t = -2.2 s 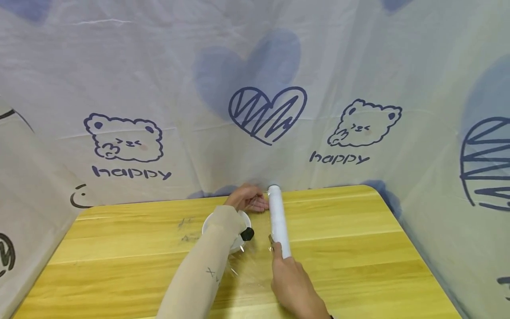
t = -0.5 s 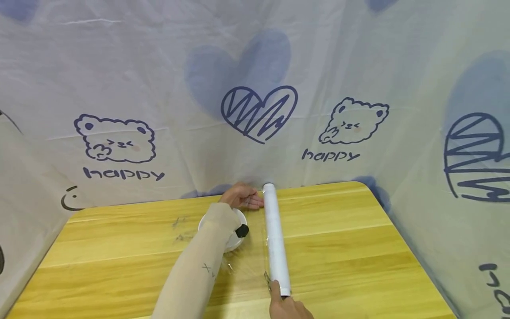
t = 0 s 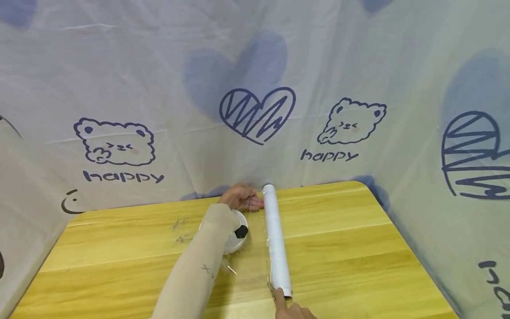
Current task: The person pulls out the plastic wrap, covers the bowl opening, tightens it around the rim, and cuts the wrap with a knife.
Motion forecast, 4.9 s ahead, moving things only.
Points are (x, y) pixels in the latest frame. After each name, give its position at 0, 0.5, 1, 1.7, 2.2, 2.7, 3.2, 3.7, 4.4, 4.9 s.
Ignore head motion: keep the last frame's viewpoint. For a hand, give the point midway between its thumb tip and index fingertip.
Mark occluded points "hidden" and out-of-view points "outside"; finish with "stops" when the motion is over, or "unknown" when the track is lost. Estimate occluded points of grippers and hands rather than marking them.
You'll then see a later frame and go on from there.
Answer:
roll of plastic wrap: (276, 237) (286, 237) (296, 238) stops
white and metal utility knife: (279, 293) (290, 302) (328, 227) (315, 236) (319, 238) (330, 232) (336, 237) (335, 229) (344, 241) (344, 241)
clear plastic wrap sheet: (249, 247) (248, 249) (232, 242) stops
left hand: (256, 193) (256, 194) (234, 189) (202, 218) (206, 228) (208, 232) (208, 227) (208, 230) stops

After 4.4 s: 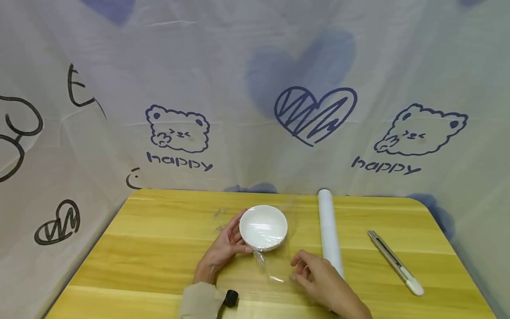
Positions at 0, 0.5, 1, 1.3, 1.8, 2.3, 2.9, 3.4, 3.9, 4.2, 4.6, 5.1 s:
right hand: (287, 265) (282, 268) (286, 274) (284, 272) (272, 257) (268, 256) (295, 231) (298, 230) (291, 231) (295, 230) (300, 230) (292, 237)

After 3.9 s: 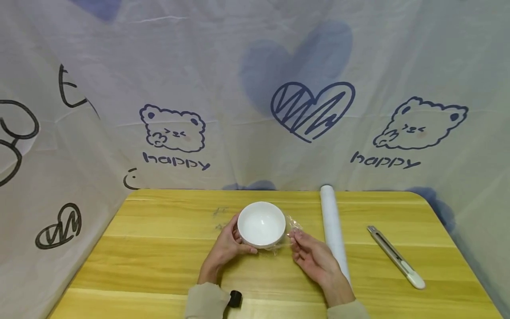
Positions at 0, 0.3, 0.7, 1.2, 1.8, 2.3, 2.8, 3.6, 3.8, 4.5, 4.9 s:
right hand: (290, 229) (294, 228) (299, 227) (291, 234) (283, 238) (280, 239) (289, 233) (303, 239) (307, 239) (290, 243) (281, 244)

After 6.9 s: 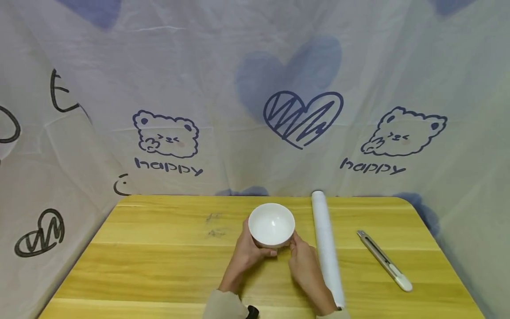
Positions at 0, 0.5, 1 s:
right hand: (289, 233) (286, 239) (283, 244)

